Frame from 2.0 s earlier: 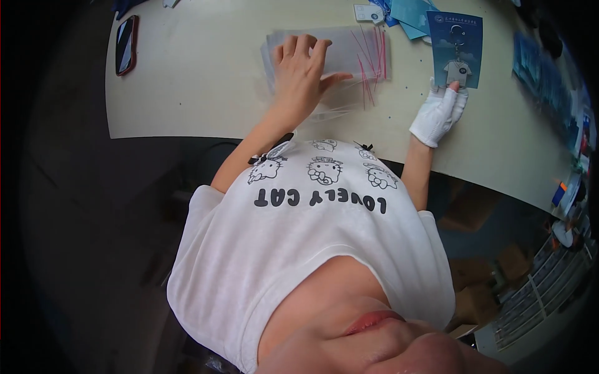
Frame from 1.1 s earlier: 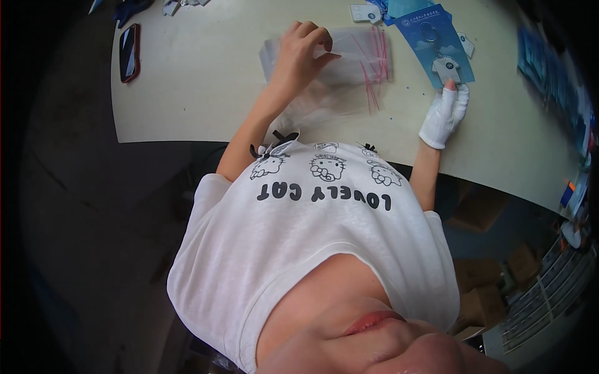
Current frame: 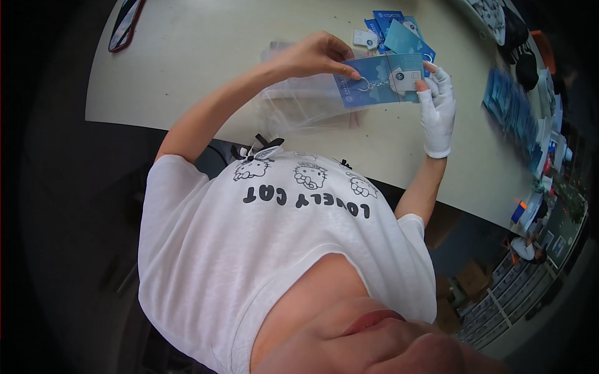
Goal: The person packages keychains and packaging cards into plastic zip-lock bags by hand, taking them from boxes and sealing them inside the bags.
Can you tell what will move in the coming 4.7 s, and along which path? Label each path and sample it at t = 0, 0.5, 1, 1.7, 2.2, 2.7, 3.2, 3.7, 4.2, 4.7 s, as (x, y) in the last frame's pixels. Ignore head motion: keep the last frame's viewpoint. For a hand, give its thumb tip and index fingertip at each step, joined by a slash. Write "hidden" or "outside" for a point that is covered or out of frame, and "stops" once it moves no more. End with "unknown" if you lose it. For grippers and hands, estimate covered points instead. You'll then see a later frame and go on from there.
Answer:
blue card with shirt keychain: (379, 79) (323, 84) (207, 41) stops
blue card with shirt keychain: (408, 40) (408, 40) (409, 46) (421, 44) (379, 30) (397, 46) (417, 68) (410, 72) (403, 59) (386, 66)
clear plastic bag: (328, 92) (325, 83) (213, 38) stops
clear plastic bag: hidden hidden hidden hidden hidden hidden (324, 70) (324, 71) (316, 82) (314, 85)
left hand: (354, 81)/(350, 73) (351, 87)/(347, 72) (253, 12)/outside (408, 63)/(447, 45) (378, 35)/(397, 24) (362, 54)/(361, 35) (319, 83)/(318, 64) (331, 98)/(332, 84) (322, 74)/(318, 74) (336, 74)/(331, 73)
right hand: (419, 82)/(424, 68) (381, 85)/(374, 76) (428, 72)/(435, 54) (445, 58)/(436, 55) (400, 55)/(407, 43) (408, 69)/(403, 59) (430, 93)/(432, 85) (423, 94)/(426, 86) (430, 82)/(431, 74) (421, 71)/(424, 63)

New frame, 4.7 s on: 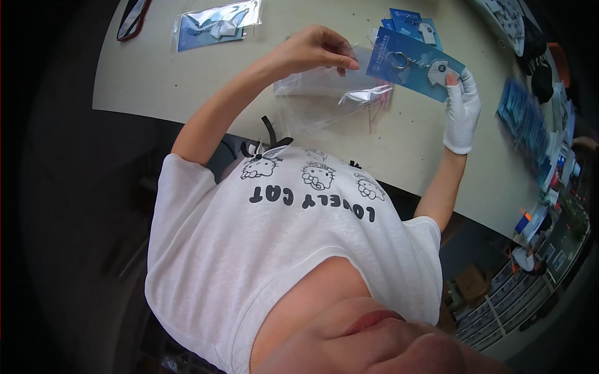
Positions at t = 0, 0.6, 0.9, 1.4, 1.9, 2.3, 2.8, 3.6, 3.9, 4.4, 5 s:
blue card with shirt keychain: (416, 65) (440, 73) (415, 78) (389, 76) (351, 89) (238, 30) (222, 25) stops
blue card with shirt keychain: (413, 25) (413, 25) (413, 25) (413, 25) (413, 25) (417, 38) (425, 34) (406, 39) (413, 52) (449, 80) (436, 79)
clear plastic bag: (333, 79) (337, 79) (332, 80) (340, 79) (354, 86) (239, 28) (227, 20) stops
left hand: (356, 68)/(350, 66) (364, 72)/(359, 70) (368, 70)/(359, 68) (372, 81)/(369, 63) (366, 95)/(365, 70) (259, 34)/(261, 2) (425, 5)/(415, 28) (399, 18)/(384, 16) (384, 47)/(375, 46) (348, 88)/(341, 69) (331, 58)/(331, 47)
right hand: (451, 74)/(453, 65) (469, 80)/(468, 69) (451, 82)/(451, 72) (418, 72)/(425, 60) (396, 91)/(388, 80) (414, 52)/(440, 41) (431, 68)/(440, 51) (403, 73)/(399, 56) (423, 86)/(421, 70) (452, 110)/(453, 101) (443, 102)/(443, 93)

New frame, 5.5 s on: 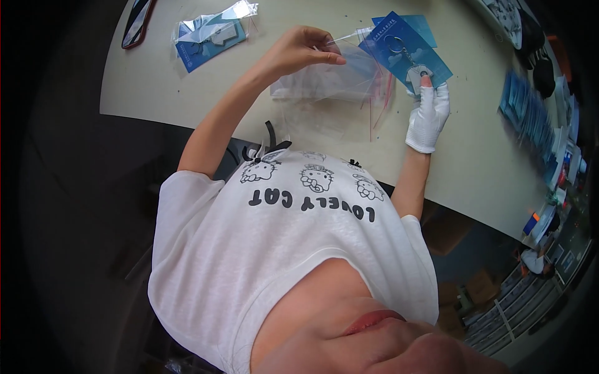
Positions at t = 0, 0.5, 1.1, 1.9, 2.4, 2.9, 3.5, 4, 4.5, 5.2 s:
blue card with shirt keychain: (405, 52) (402, 83) (327, 87) (198, 37) stops
blue card with shirt keychain: (416, 28) (416, 28) (416, 28) (407, 30) (426, 28) (414, 39) (447, 71) (445, 46) (434, 79) (381, 78)
clear plastic bag: (329, 72) (333, 77) (332, 86) (200, 33) stops
clear plastic bag: hidden hidden hidden (337, 75) (337, 75) (337, 75) (342, 84) (346, 86) (330, 84) (332, 96)
left hand: (343, 61)/(335, 59) (359, 74)/(353, 63) (350, 89)/(348, 69) (327, 27)/(324, 8) (424, 27)/(419, 10) (390, 41)/(366, 32) (356, 87)/(347, 78) (358, 92)/(353, 89) (358, 92)/(350, 89) (363, 85)/(352, 78)
right hand: (428, 77)/(428, 67) (429, 90)/(429, 74) (384, 89)/(389, 84) (423, 42)/(429, 36) (436, 53)/(437, 40) (429, 71)/(425, 64) (464, 103)/(464, 98) (473, 71)/(473, 67) (467, 87)/(471, 79) (415, 78)/(424, 71)

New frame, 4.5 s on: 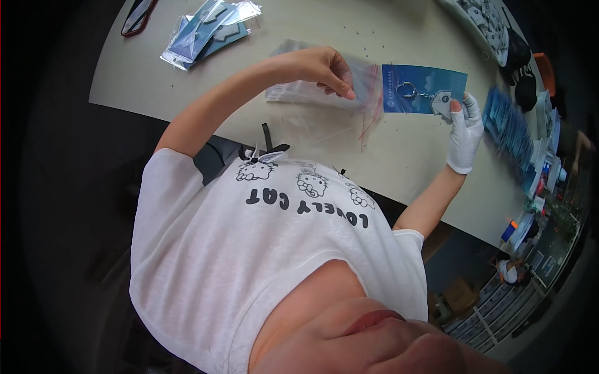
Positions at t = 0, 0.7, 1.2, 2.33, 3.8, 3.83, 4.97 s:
blue card with shirt keychain: (424, 91) (375, 87) (315, 95) (227, 36) (523, 147) (522, 145) hidden
clear plastic bag: (326, 90) (326, 102) (323, 92) (230, 33) (522, 146) (521, 145) hidden
left hand: (351, 99)/(343, 96) (356, 93)/(345, 86) (359, 84)/(351, 82) (230, 61)/(208, 19) (390, 73)/(412, 63) (386, 71)/(409, 61) (510, 333)/(525, 318)
right hand: (453, 100)/(457, 92) (405, 89)/(414, 84) (353, 102)/(357, 102) (230, 27)/(228, 0) (526, 148)/(532, 146) (521, 144)/(528, 144) (436, 97)/(443, 84)

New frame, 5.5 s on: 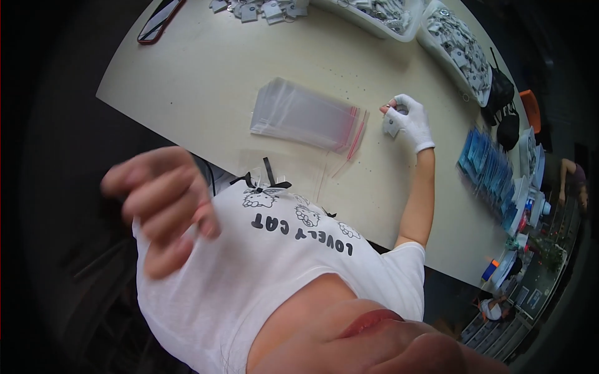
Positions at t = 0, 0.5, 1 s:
left hand: (213, 253)/(200, 249) (260, 158)/(264, 113) (284, 130)/(297, 77)
right hand: (381, 103)/(387, 104) (325, 105)/(338, 67) (324, 140)/(339, 91)

